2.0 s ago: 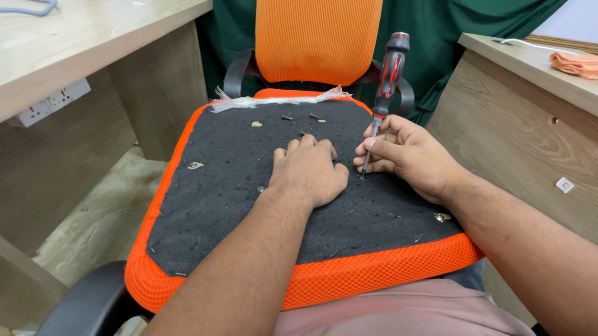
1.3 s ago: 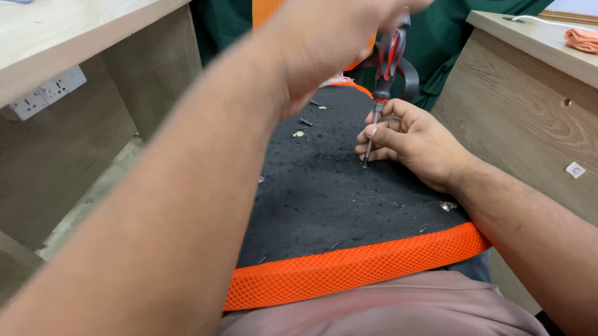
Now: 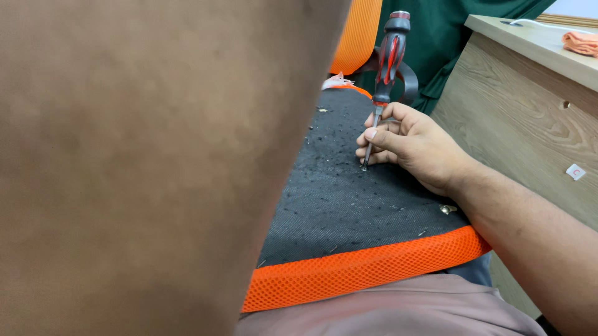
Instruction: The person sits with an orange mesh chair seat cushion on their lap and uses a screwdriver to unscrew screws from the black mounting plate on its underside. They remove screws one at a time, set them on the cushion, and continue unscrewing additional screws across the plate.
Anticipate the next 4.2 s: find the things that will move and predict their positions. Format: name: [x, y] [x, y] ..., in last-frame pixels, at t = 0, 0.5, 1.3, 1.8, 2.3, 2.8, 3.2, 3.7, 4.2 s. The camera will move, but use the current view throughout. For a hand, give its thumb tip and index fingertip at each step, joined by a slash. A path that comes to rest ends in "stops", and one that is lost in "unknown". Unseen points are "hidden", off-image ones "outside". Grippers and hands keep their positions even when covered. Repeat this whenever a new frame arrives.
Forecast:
red and black screwdriver: [384, 87] [375, 87] [372, 93] [369, 93] [373, 92] [369, 92] [358, 92] [371, 88] [378, 87]
left hand: [334, 109]/[323, 117] [339, 95]/[329, 105] [356, 163]/[345, 161] [356, 172]/[348, 171] [355, 172]/[345, 171] [353, 171]/[339, 171] [352, 170]/[339, 170] [350, 168]/[340, 167] [351, 167]/[344, 167]
right hand: [371, 130]/[369, 126] [364, 129]/[360, 124] [358, 137]/[360, 135] [356, 138]/[360, 137] [358, 136]/[362, 138] [358, 137]/[352, 137] [361, 131]/[350, 133] [364, 131]/[357, 128] [367, 132]/[363, 127]

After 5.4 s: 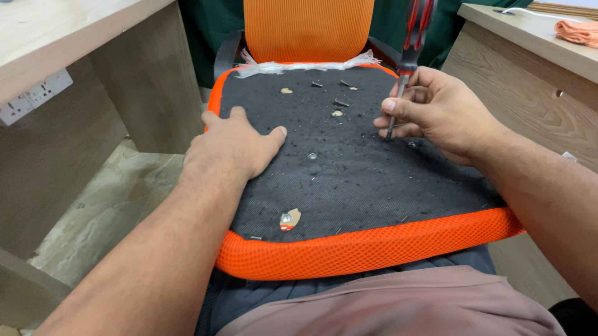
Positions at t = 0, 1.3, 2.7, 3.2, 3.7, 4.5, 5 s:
red and black screwdriver: [409, 56] [334, 84] [328, 77] [336, 78] stops
orange mesh seat cushion with black underside: [346, 157] [363, 164] stops
small dark metal screw: [312, 156] [315, 168] hidden hidden hidden hidden hidden
left hand: [281, 134]/[234, 116] [309, 173]/[303, 163] [330, 162]/[316, 164] [327, 158]/[325, 153] [328, 162]/[320, 155] [327, 156]/[328, 149] [331, 159]/[315, 158]
right hand: [389, 101]/[390, 96] [313, 130]/[316, 126] [324, 129]/[319, 124] [328, 111]/[323, 107] [332, 93]/[313, 92] [332, 95]/[331, 90] [335, 96]/[318, 88]

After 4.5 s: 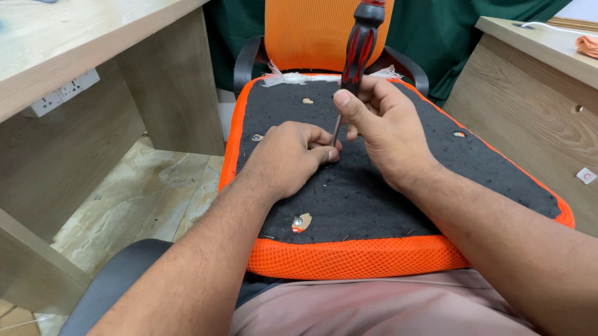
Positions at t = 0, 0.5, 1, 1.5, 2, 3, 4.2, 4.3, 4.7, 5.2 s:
red and black screwdriver: [349, 82] [345, 81] [344, 77] [346, 78] [347, 80] [349, 79] [351, 79] [350, 80] [346, 84] [335, 85]
left hand: [335, 154]/[335, 148] [339, 157]/[323, 156] [336, 154]/[328, 148] [340, 150]/[324, 153] [340, 151]/[325, 150] [303, 146]/[303, 138] [304, 146]/[304, 140] stops
right hand: [342, 96]/[342, 91] [346, 97]/[329, 89] [347, 97]/[332, 88] [334, 117]/[325, 112] [337, 121]/[326, 116] [333, 131]/[330, 119] [329, 133]/[321, 123] [329, 133]/[323, 124] stops

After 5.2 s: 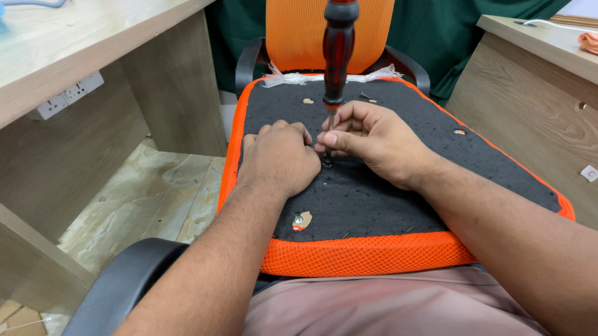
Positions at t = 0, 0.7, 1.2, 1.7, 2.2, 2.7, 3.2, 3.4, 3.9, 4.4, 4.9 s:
red and black screwdriver: [334, 88] [337, 84] [336, 85] [344, 82] [348, 81] [357, 84] [362, 79] [347, 78] [347, 75] [397, 82] [371, 83]
orange mesh seat cushion with black underside: [368, 164] [368, 164] [368, 164] [368, 164] [368, 164] [368, 164] [368, 164] [368, 164] [368, 164] [367, 166] [370, 149]
left hand: [307, 152]/[305, 143] [306, 152]/[305, 145] [306, 151]/[305, 144] [307, 151]/[304, 144] [307, 152]/[305, 146] [307, 153]/[306, 145] [306, 151]/[304, 143] [306, 151]/[305, 145] [307, 149]/[306, 143] [327, 182]/[315, 159] [312, 162]/[310, 159]
right hand: [330, 135]/[324, 128] [336, 128]/[322, 124] [330, 131]/[324, 124] [331, 131]/[327, 120] [331, 132]/[327, 123] [335, 130]/[329, 114] [338, 121]/[330, 109] [335, 122]/[330, 113] [337, 124]/[321, 115] [376, 137]/[361, 125] [349, 135]/[339, 126]

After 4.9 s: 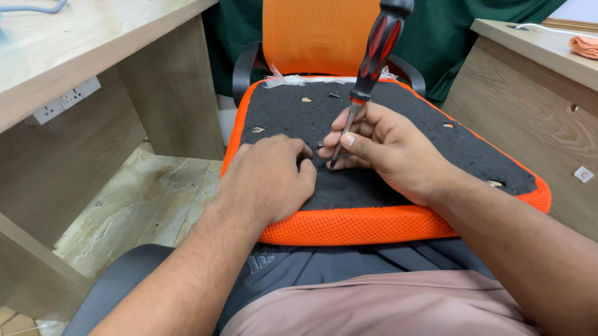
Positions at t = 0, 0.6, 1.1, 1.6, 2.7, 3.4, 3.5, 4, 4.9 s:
red and black screwdriver: [364, 85] [317, 108] [299, 104] [292, 108] [292, 107] [290, 106] [285, 102] [283, 103] [286, 108]
silver round-head screw: [294, 221] [294, 221] hidden hidden hidden [285, 197] stops
left hand: [307, 162]/[306, 160] [282, 191]/[284, 186] [288, 185]/[273, 184] [294, 191]/[277, 191] [286, 192]/[281, 187] [294, 189]/[288, 183] [294, 189]/[287, 184] [297, 187]/[292, 180] [290, 180]/[293, 171]
right hand: [344, 136]/[334, 127] [305, 156]/[297, 154] [289, 153]/[279, 145] [289, 149]/[280, 160] [284, 151]/[284, 151] [287, 118]/[279, 111] [285, 115]/[278, 111] [283, 111]/[276, 104] [282, 118]/[260, 103]

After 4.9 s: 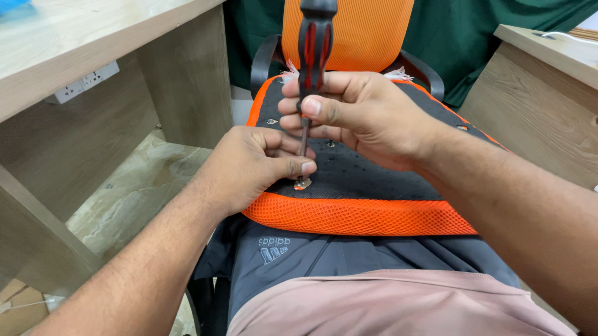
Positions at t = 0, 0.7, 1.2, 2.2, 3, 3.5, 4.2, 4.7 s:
red and black screwdriver: [309, 93] [323, 93] [316, 92] [342, 83] [342, 129] [319, 121] [311, 123] [310, 123]
left hand: [307, 167]/[310, 159] [316, 162]/[312, 152] [313, 160]/[317, 155] [316, 182]/[302, 176] [334, 144]/[338, 126] [319, 133]/[316, 119] [311, 136]/[306, 119] [309, 136]/[303, 120]
right hand: [306, 101]/[284, 87] [321, 110]/[299, 95] [324, 114]/[299, 98] [332, 107]/[319, 107] [358, 137]/[360, 121] [312, 185]/[308, 171] [320, 183]/[302, 183] [318, 185]/[297, 175]

